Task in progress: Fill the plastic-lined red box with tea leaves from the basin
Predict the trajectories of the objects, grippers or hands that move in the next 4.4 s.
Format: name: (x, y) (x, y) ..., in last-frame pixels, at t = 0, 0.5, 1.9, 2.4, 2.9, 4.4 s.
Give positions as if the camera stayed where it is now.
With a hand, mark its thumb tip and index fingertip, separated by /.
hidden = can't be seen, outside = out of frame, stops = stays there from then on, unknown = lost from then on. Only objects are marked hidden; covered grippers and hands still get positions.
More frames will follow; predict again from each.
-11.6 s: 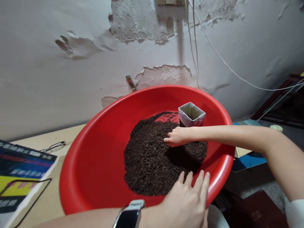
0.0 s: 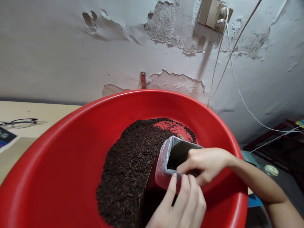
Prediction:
red box with plastic liner: (169, 174) (178, 173) (130, 150) (120, 155) (120, 155) (127, 160)
left hand: (200, 208)/(200, 191) (184, 187)/(185, 187) (150, 131)/(147, 130) outside/(211, 210) (192, 187)/(205, 158) (151, 130)/(150, 137)
right hand: (192, 181)/(192, 179) (194, 132)/(195, 140) (175, 163)/(175, 158) (140, 151)/(140, 142) unknown

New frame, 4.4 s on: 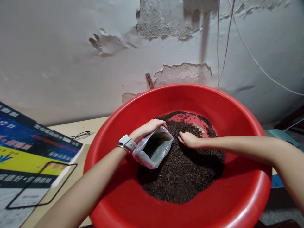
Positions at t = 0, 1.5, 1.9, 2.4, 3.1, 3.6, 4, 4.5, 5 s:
red box with plastic liner: (151, 148) (151, 159) stops
left hand: (165, 122)/(166, 129) (166, 127)/(159, 136) (165, 126)/(170, 132) stops
right hand: (178, 137)/(180, 137) (175, 137)/(171, 139) (181, 129)/(184, 130) unknown

